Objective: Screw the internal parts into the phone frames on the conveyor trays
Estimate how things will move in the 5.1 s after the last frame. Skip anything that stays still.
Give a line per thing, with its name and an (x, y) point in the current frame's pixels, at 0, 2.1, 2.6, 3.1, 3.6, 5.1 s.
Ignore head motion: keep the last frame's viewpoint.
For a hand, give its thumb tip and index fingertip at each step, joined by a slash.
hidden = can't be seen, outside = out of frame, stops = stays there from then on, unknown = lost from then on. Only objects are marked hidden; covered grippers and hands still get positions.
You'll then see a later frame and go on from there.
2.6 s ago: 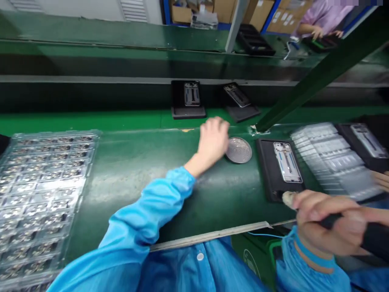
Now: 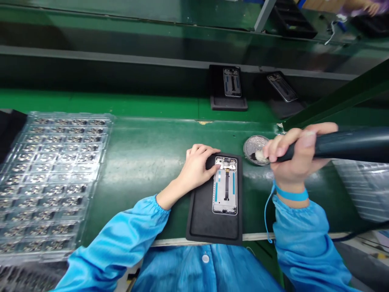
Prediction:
black electric screwdriver: (334, 146) hidden (329, 159) (325, 157) (339, 139) (327, 158)
black foam tray with phone frame: (217, 197) (218, 198) (218, 198) (217, 195) (211, 170) (215, 170)
small black phone component: hidden (127, 161) (230, 209) (230, 210) (223, 180) (229, 181)
left hand: (217, 165)/(219, 153) (125, 161)/(123, 158) (228, 209)/(229, 211) (224, 207)/(226, 201) (218, 180)/(214, 163) (222, 180)/(222, 166)

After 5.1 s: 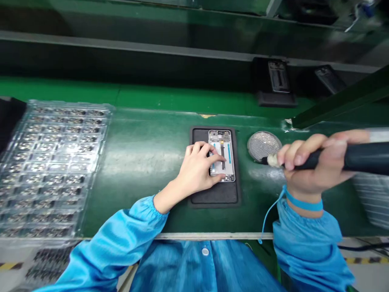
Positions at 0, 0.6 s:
black electric screwdriver: (343, 157) (289, 177)
right hand: (323, 143)/(322, 146) (251, 176)/(256, 172)

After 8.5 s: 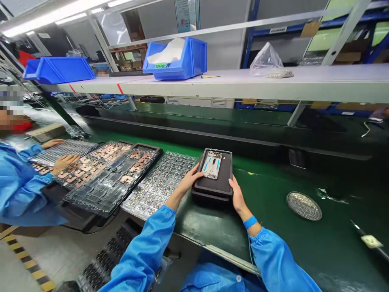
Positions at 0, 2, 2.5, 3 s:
black electric screwdriver: (382, 250) hidden hidden (351, 219)
stack of black foam trays: (213, 187) (215, 176) stops
white-flecked black foam tray with phone frame: (215, 171) (269, 219) (271, 217) (273, 212)
left hand: (205, 173)/(206, 163) (261, 232)/(253, 203) (256, 210)/(264, 194) (265, 219)/(270, 197)

